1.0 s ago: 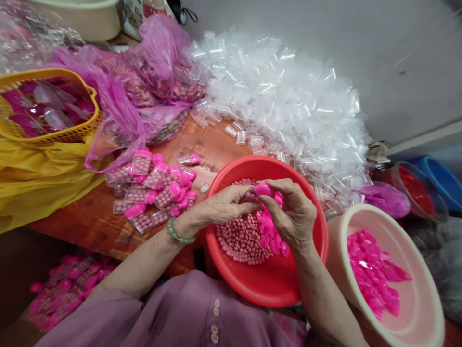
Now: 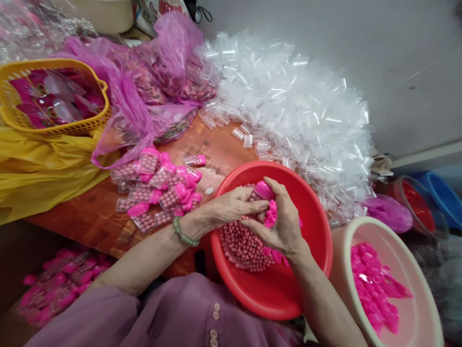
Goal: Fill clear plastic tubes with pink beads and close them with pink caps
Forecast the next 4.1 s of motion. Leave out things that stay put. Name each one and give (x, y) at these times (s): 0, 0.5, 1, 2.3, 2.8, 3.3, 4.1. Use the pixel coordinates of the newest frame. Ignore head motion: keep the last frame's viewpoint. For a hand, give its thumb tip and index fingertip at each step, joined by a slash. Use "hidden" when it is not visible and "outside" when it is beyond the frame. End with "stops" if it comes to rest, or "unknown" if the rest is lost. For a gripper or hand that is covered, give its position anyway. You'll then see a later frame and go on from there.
clear plastic tube: (256, 199) (256, 199) (256, 197) (253, 209) (251, 211) (227, 181) (196, 144)
pink cap: (263, 190) (265, 191) (264, 188) (260, 196) (257, 198) (233, 181) (196, 152)
left hand: (280, 205)/(266, 214) (277, 208)/(267, 210) (278, 202)/(264, 213) (262, 182)/(264, 195) (258, 185)/(257, 200) unknown
right hand: (247, 213)/(263, 176) (267, 195)/(265, 182) (241, 216)/(264, 175) (244, 209)/(259, 185) (241, 212)/(255, 185) (269, 200)/(266, 194) (249, 204)/(245, 191)

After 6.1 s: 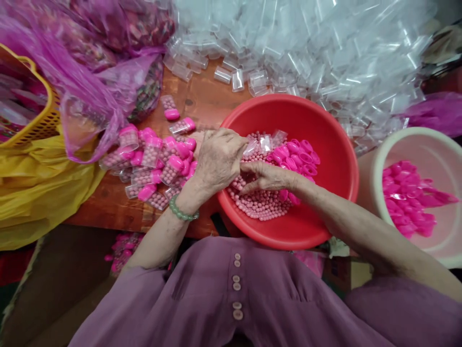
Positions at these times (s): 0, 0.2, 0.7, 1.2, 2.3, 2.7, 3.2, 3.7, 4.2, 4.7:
clear plastic tube: hidden (245, 173) (262, 172) (262, 162) (259, 155) (265, 146) (255, 139) (252, 139) (266, 144) (267, 142)
pink cap: hidden hidden hidden hidden hidden (306, 122) (276, 143) (261, 144) (279, 137) (284, 134)
left hand: (245, 146)/(247, 148) (248, 159)/(253, 143) (269, 184)/(265, 182) (268, 173)/(266, 173) (270, 170)/(268, 145) (273, 157)/(271, 149) (270, 138)/(262, 137) (269, 141)/(264, 135) (286, 151)/(279, 149) (281, 149)/(274, 152)

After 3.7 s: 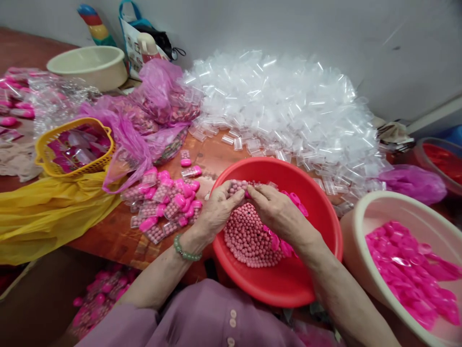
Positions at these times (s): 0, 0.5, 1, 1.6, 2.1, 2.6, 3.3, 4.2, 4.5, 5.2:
clear plastic tube: (238, 189) (247, 193) (249, 193) (248, 193) (244, 195) (251, 197) (252, 193) (250, 193) (247, 193) (246, 193)
pink cap: (248, 193) (258, 190) (262, 187) (261, 188) (254, 189) (260, 182) (263, 180) (258, 179) (256, 185) (253, 185)
left hand: (250, 191)/(248, 187) (261, 200)/(259, 198) (259, 198)/(256, 200) (260, 200)/(258, 201) (258, 204)/(259, 205) (258, 207)/(265, 194) (261, 202)/(267, 196) (261, 199)/(266, 195) (261, 200)/(267, 191) (256, 192)/(264, 189)
right hand: (255, 198)/(243, 193) (261, 192)/(252, 183) (265, 189)/(255, 180) (264, 190)/(254, 181) (259, 191)/(251, 181) (262, 183)/(258, 174) (265, 180)/(263, 172) (263, 181)/(258, 174) (260, 185)/(257, 176) (243, 203)/(249, 178)

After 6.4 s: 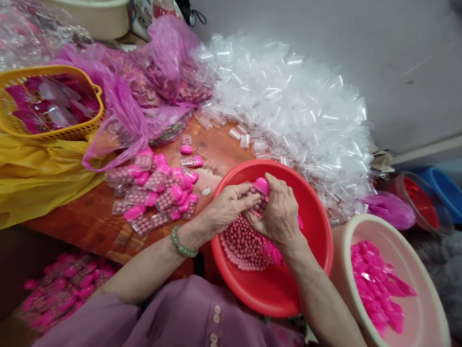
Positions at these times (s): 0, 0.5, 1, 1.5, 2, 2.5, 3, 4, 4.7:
clear plastic tube: (256, 198) (255, 200) (249, 201) (246, 208) (231, 184) (205, 160) (182, 139) stops
pink cap: (262, 186) (262, 189) (255, 187) (250, 193) (237, 172) (205, 158) (177, 146) stops
clear plastic tube: hidden hidden hidden hidden (248, 192) (245, 193) (244, 196) (246, 192) (230, 212)
left hand: (271, 197)/(273, 199) (273, 197)/(268, 204) (252, 172)/(264, 195) (252, 184)/(250, 196) (242, 162)/(245, 174) (170, 154)/(168, 139) (173, 252)/(186, 247) (226, 225)/(224, 199) (226, 227)/(227, 202)
right hand: (245, 202)/(264, 173) (247, 204)/(257, 183) (237, 212)/(254, 177) (238, 210)/(247, 192) (254, 200)/(256, 179) (244, 197)/(244, 186) (237, 198)/(239, 196) (245, 194)/(250, 186) (232, 206)/(231, 207)

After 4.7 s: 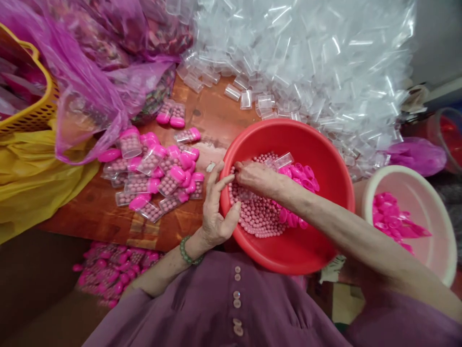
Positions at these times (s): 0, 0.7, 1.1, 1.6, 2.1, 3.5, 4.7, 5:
clear plastic tube: (239, 185) (241, 202) (262, 193) (277, 183) (275, 179) (273, 179) (279, 173) (273, 172)
left hand: (239, 204)/(236, 177) (240, 202)/(236, 177) (253, 205)/(256, 169) (274, 197)/(276, 165) (275, 188)/(270, 183) (293, 193)/(278, 185) (292, 179)/(289, 171) (280, 174)/(283, 166)
right hand: (241, 179)/(240, 181) (244, 213)/(230, 199) (264, 208)/(245, 184) (290, 202)/(273, 185) (285, 202)/(279, 167) (286, 187)/(291, 175) (341, 180)/(300, 133) (284, 186)/(275, 187)

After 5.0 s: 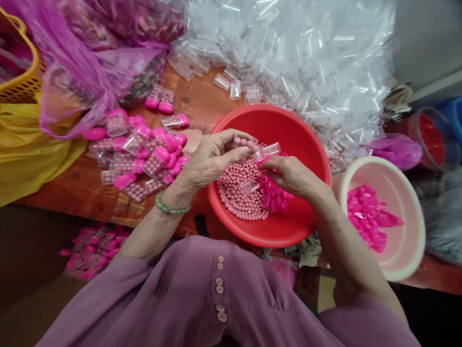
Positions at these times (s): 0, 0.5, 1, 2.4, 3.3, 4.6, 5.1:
clear plastic tube: (247, 147) (238, 149) (239, 149) (245, 147) (237, 147) (239, 151) (235, 159)
pink cap: hidden (269, 161) (278, 134) (276, 143) (245, 134) (243, 133) (235, 144)
left hand: (252, 149)/(256, 142) (236, 132)/(252, 141) (242, 133)/(253, 137) (259, 155)/(256, 146) (264, 157)/(264, 149) (239, 109)/(259, 143) (232, 124)/(235, 147)
right hand: (266, 170)/(257, 171) (264, 171)/(264, 170) (300, 115)/(282, 129) (269, 144)/(274, 137) (247, 134)/(250, 131) (232, 157)/(240, 122) (228, 157)/(223, 123)

